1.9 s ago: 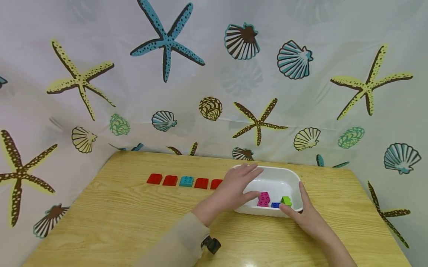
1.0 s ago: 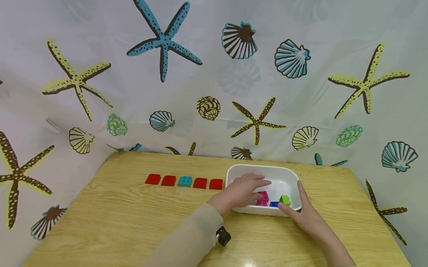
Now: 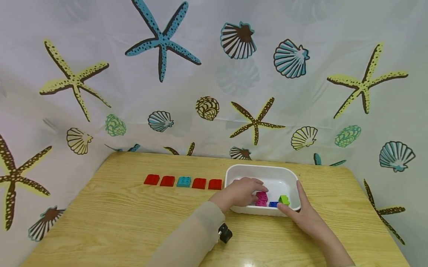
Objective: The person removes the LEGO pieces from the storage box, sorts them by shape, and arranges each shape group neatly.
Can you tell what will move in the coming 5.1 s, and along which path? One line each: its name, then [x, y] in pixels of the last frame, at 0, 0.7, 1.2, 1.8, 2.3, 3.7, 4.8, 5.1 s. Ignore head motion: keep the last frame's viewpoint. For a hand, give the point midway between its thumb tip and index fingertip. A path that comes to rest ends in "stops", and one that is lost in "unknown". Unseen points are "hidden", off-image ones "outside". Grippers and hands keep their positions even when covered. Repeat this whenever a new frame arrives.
pink square LEGO brick: [261, 197] [263, 195] [262, 194] [262, 192] [262, 189] [224, 179] [200, 198] [199, 199]
left hand: [247, 189] [246, 187] [244, 187] [244, 185] [245, 183] [211, 175] [189, 192] [188, 192]

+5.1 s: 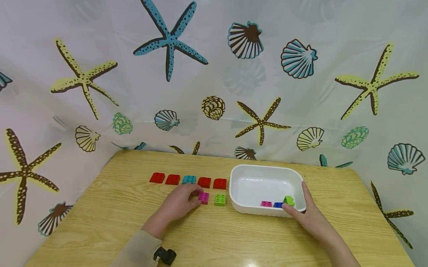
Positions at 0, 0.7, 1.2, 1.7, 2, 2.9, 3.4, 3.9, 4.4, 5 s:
left hand: [193, 191] [193, 190] [210, 181] [247, 184] [253, 186] [253, 194] [255, 190] [261, 192] [269, 191] [264, 183]

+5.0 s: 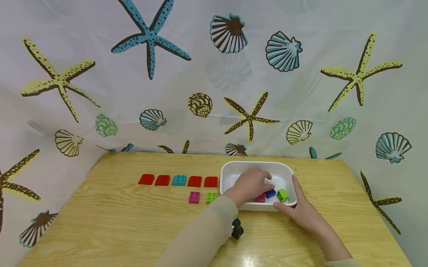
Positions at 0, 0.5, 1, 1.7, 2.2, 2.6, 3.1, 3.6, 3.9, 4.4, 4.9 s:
pink square LEGO brick: [261, 198] [261, 198] [261, 196] [261, 189] [246, 181] [226, 180] [197, 185] [178, 193] [174, 196] [174, 198] [178, 198]
left hand: [256, 179] [247, 187] [244, 190] [244, 185] [231, 177] [213, 175] [187, 180] [169, 187] [167, 189] stops

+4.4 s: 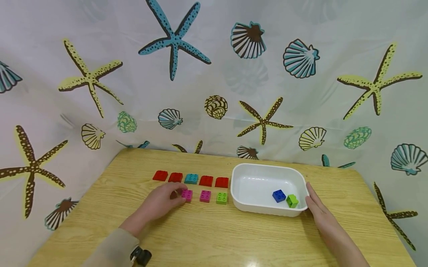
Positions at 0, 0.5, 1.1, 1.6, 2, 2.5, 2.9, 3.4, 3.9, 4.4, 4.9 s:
left hand: [179, 189] [180, 188] [181, 189] [180, 189] [180, 188] [183, 179] [205, 173] [240, 175] [253, 177] [258, 178] [264, 179]

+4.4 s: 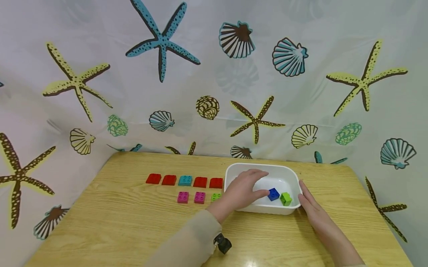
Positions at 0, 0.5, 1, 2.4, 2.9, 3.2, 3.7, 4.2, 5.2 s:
dark blue square LEGO brick: [274, 194] [274, 194] [274, 194] [272, 194] [271, 193] [270, 194] [271, 195] [270, 189] [233, 181]
left hand: [252, 177] [258, 178] [259, 181] [257, 188] [255, 188] [255, 189] [254, 189] [254, 184] [220, 177]

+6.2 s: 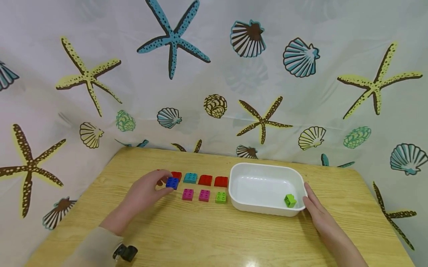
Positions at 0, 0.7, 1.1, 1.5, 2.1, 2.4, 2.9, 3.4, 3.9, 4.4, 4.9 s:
dark blue square LEGO brick: [172, 183] [169, 192] stops
left hand: [167, 178] [164, 186] [165, 187] [165, 184] [189, 169] [208, 169] [241, 173] [259, 175] [268, 180] [274, 185] [275, 189]

